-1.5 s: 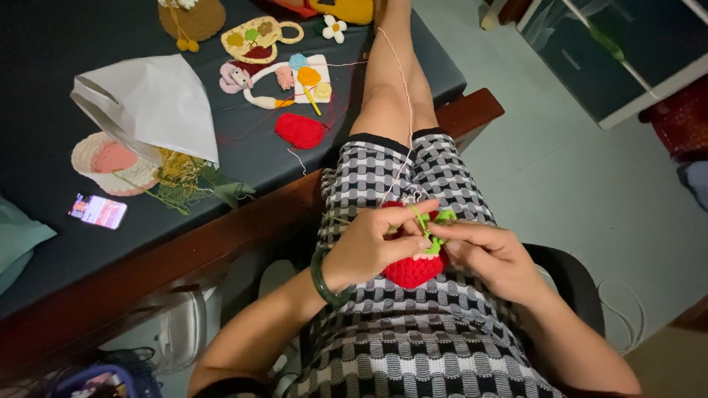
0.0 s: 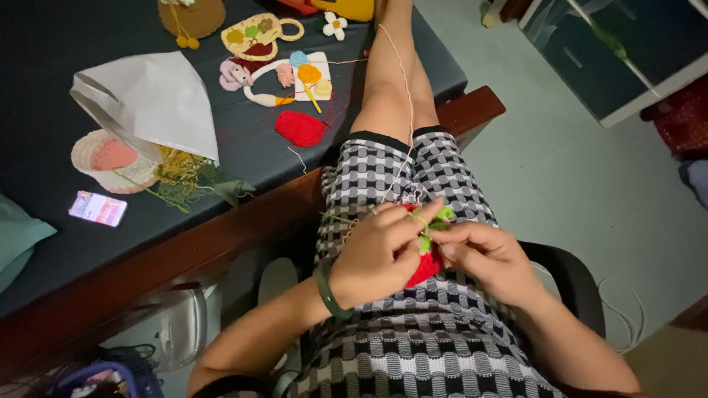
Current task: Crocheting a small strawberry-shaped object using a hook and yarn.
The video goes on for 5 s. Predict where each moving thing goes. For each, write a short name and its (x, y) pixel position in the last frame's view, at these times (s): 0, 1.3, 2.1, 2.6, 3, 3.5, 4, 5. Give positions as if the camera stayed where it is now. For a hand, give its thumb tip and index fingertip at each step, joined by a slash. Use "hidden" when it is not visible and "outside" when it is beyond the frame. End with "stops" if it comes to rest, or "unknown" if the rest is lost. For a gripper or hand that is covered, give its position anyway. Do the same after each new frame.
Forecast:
left hand: (412, 239)/(440, 203) (422, 244)/(436, 203) (413, 247)/(421, 238) (426, 249)/(440, 215) (414, 236)/(442, 219) (415, 244)/(419, 243) (422, 240)/(423, 194) (410, 236)/(413, 185)
right hand: (446, 246)/(432, 237) (452, 249)/(434, 233) (445, 239)/(453, 220) (455, 248)/(433, 233) (445, 247)/(435, 243) (446, 238)/(453, 219) (453, 244)/(442, 214) (443, 239)/(448, 221)

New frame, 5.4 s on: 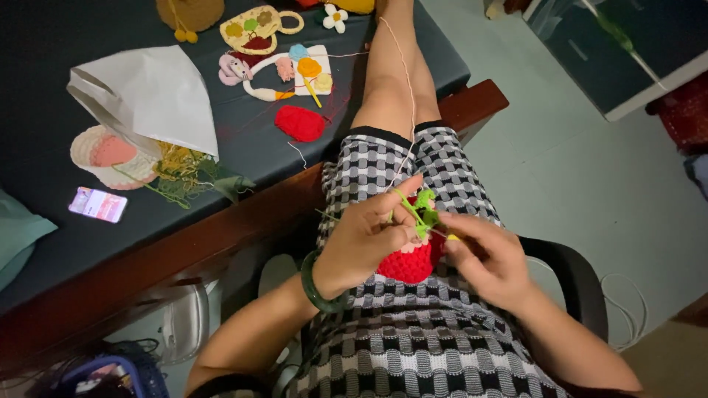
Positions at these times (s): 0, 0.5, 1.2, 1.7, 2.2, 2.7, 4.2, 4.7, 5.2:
red crocheted strawberry with green yarn leaves: (410, 245) (400, 226) (411, 243) (409, 241) (416, 233) (417, 239) (391, 217) (397, 220) (397, 220)
yellow-handled crochet hook: (451, 238) (441, 243) (446, 235) (441, 238) (465, 205) (455, 203) (453, 207) (449, 208) (446, 209)
left hand: (409, 232)/(415, 179) (418, 229)/(442, 205) (408, 242)/(415, 241) (413, 232)/(418, 189) (415, 215)/(433, 189) (419, 228)/(432, 189) (407, 214)/(419, 182) (409, 216)/(413, 187) (409, 215)/(412, 186)
right hand: (446, 242)/(439, 220) (445, 243)/(434, 232) (439, 243)/(443, 229) (446, 244)/(427, 226) (471, 211)/(460, 185) (463, 207)/(452, 180) (458, 211)/(446, 188) (454, 214)/(441, 192) (457, 216)/(441, 193)

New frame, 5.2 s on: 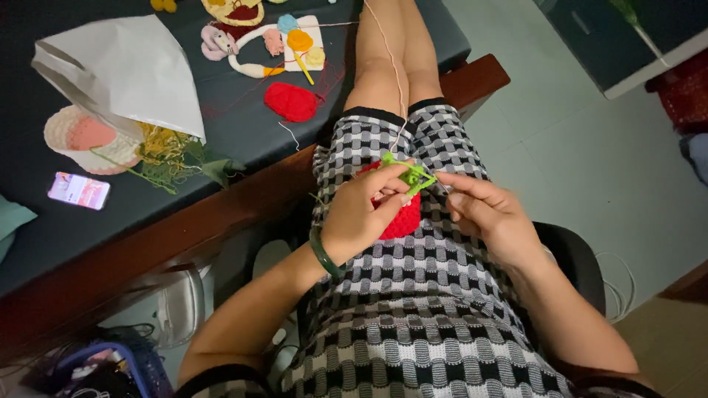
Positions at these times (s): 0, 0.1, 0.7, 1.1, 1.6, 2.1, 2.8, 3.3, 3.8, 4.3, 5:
red crocheted strawberry with green yarn leaves: (396, 205) (395, 204) (392, 203) (390, 204) (389, 205) (387, 206) (386, 208) (385, 207) (381, 200) (377, 195) (381, 205)
yellow-handled crochet hook: (447, 192) (447, 192) (444, 195) (442, 199) (441, 204) (441, 205) (438, 210) stops
left hand: (409, 199)/(412, 168) (408, 199)/(412, 170) (412, 202)/(414, 171) (409, 204)/(412, 173) (412, 206)/(416, 177) (412, 208)/(415, 176) (414, 209)/(416, 177) (412, 209)/(418, 175) (415, 208)/(424, 173) (416, 215)/(417, 170) (405, 219)/(412, 172)
right hand: (458, 200)/(442, 176) (457, 200)/(441, 175) (452, 203)/(435, 178) (450, 208)/(433, 183) (446, 209)/(429, 184) (445, 211)/(426, 187) (442, 216)/(424, 194) (438, 217)/(421, 194) (435, 223)/(424, 202) (437, 217)/(438, 198) (434, 223)/(435, 219)

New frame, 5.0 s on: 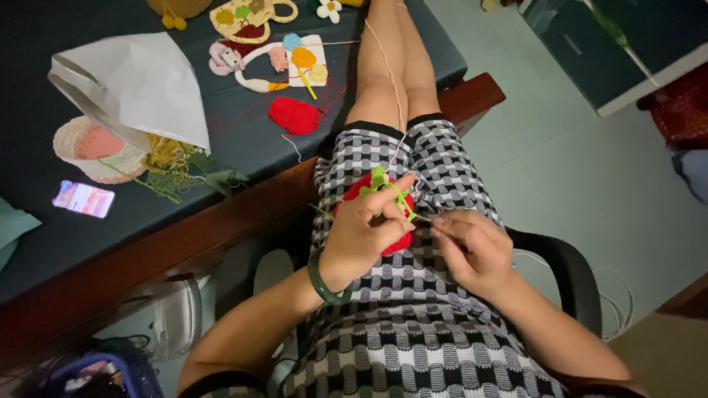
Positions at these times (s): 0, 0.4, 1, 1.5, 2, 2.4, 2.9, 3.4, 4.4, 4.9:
left hand: (404, 228)/(411, 182) (406, 223)/(416, 184) (409, 226)/(420, 219) (399, 222)/(405, 176) (392, 222)/(409, 185) (416, 219)/(419, 189) (415, 219)/(416, 193) (408, 215)/(411, 190) stops
right hand: (433, 232)/(434, 228) (441, 233)/(432, 224) (438, 224)/(436, 210) (435, 226)/(441, 205) (433, 237)/(431, 200) (444, 227)/(424, 199) (439, 226)/(421, 199) (440, 226)/(422, 200) (447, 233)/(422, 218) (446, 231)/(419, 215)

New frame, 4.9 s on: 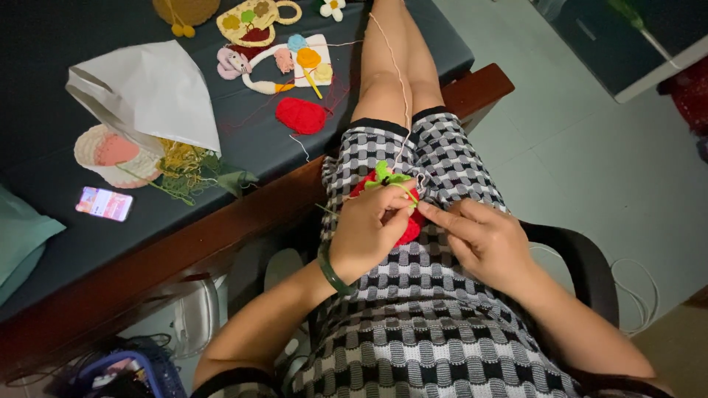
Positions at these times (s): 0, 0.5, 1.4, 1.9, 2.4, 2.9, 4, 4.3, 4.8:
left hand: (411, 208)/(414, 190) (416, 208)/(416, 200) (417, 209)/(417, 189) (419, 218)/(409, 176) (402, 213)/(403, 169) (410, 215)/(409, 177) (401, 224)/(411, 177) (401, 230)/(417, 188) (414, 228)/(424, 184)
right hand: (452, 226)/(425, 210) (448, 228)/(424, 209) (443, 222)/(426, 205) (439, 219)/(428, 203) (444, 225)/(425, 209) (442, 227)/(422, 212) (447, 229)/(436, 226) (453, 232)/(440, 234) (447, 228)/(424, 214)

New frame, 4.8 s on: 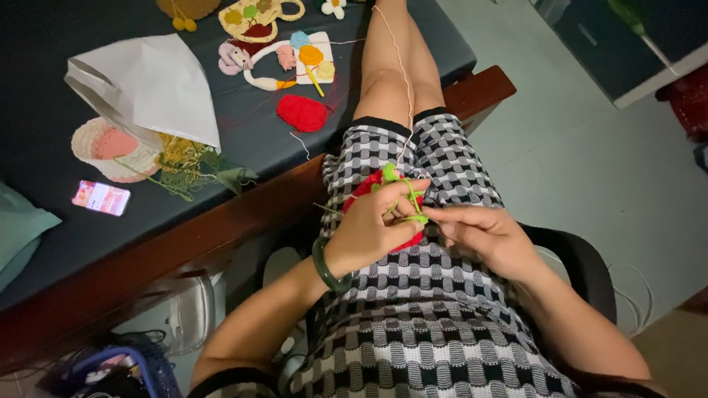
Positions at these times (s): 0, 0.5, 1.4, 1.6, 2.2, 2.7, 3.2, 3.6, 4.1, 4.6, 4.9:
red crocheted strawberry with green yarn leaves: (387, 210) (376, 199) (381, 203) (380, 202) (381, 202) (384, 203) (395, 211) (393, 209) (387, 205) (385, 207) (376, 199)
yellow-handled crochet hook: (436, 223) (444, 234) hidden hidden hidden hidden (442, 215) (434, 217) (440, 225) (439, 225) (440, 238)
left hand: (416, 227)/(427, 184) (421, 212)/(443, 188) (413, 230)/(428, 205) (411, 230)/(427, 196) (411, 225)/(420, 183) (417, 216)/(417, 176) (421, 216)/(414, 173) (407, 215)/(403, 168) (414, 221)/(420, 185) (418, 223)/(423, 194) (417, 218)/(432, 188)
right hand: (448, 229)/(426, 213) (438, 223)/(422, 200) (464, 227)/(433, 222) (466, 228)/(433, 227) (461, 231)/(431, 223) (457, 226)/(433, 214) (438, 219)/(430, 205) (460, 222)/(433, 210) (445, 230)/(426, 215) (442, 231)/(426, 219) (436, 224)/(426, 212)

